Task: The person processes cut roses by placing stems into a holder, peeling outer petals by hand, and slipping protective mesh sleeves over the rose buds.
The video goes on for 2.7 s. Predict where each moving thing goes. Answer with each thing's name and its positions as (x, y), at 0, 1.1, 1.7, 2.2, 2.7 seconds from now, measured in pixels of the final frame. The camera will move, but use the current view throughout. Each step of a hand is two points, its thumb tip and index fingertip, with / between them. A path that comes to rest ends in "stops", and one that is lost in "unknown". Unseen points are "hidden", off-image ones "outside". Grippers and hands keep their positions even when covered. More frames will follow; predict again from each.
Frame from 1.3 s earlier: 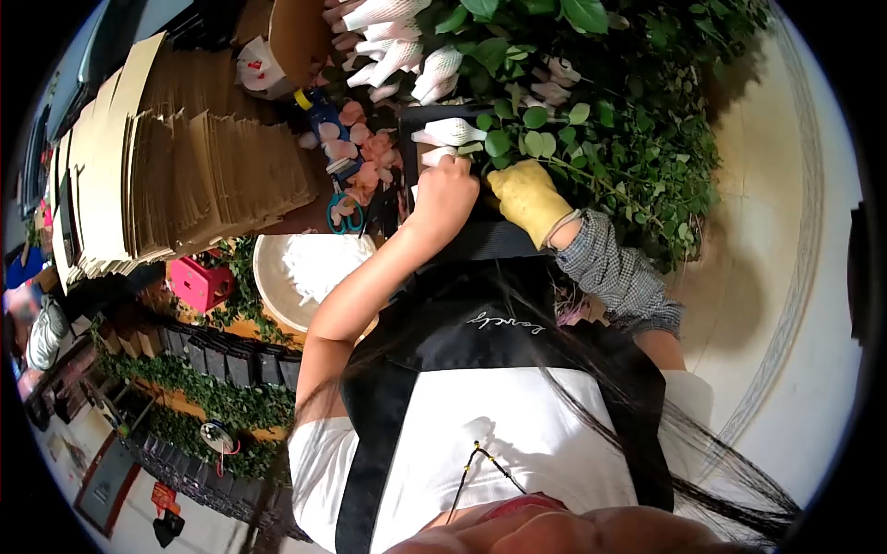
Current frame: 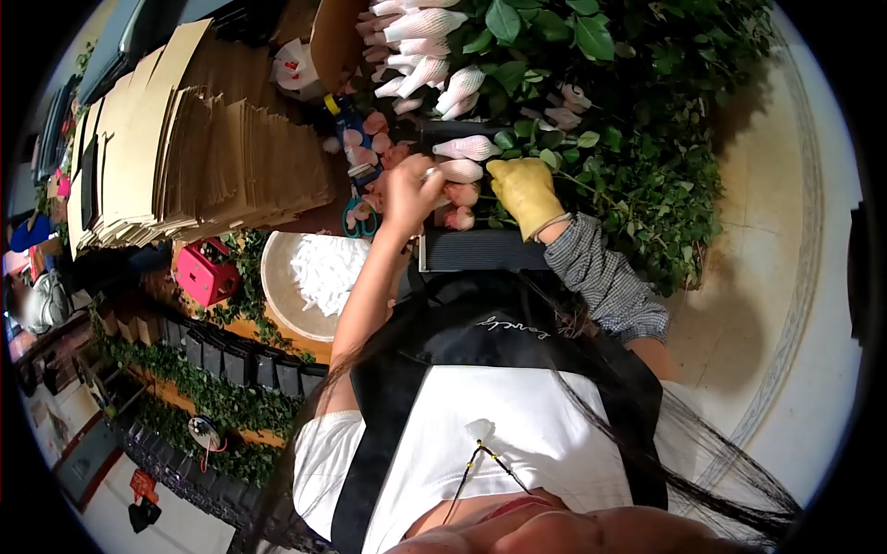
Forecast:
white mesh sleeve: (456, 170) (375, 211) hidden hidden hidden
white mesh sleeve: (453, 150) (453, 150) (450, 145) (423, 151) (463, 190)
left hand: (437, 173)/(435, 172) (356, 200)/(352, 207) (451, 153)/(432, 163) (394, 158)/(389, 160) (474, 151)/(445, 139)
right hand: (492, 180)/(497, 174) (490, 184)/(494, 173) (489, 167)/(487, 152) (495, 159)/(496, 157) (492, 169)/(498, 163)

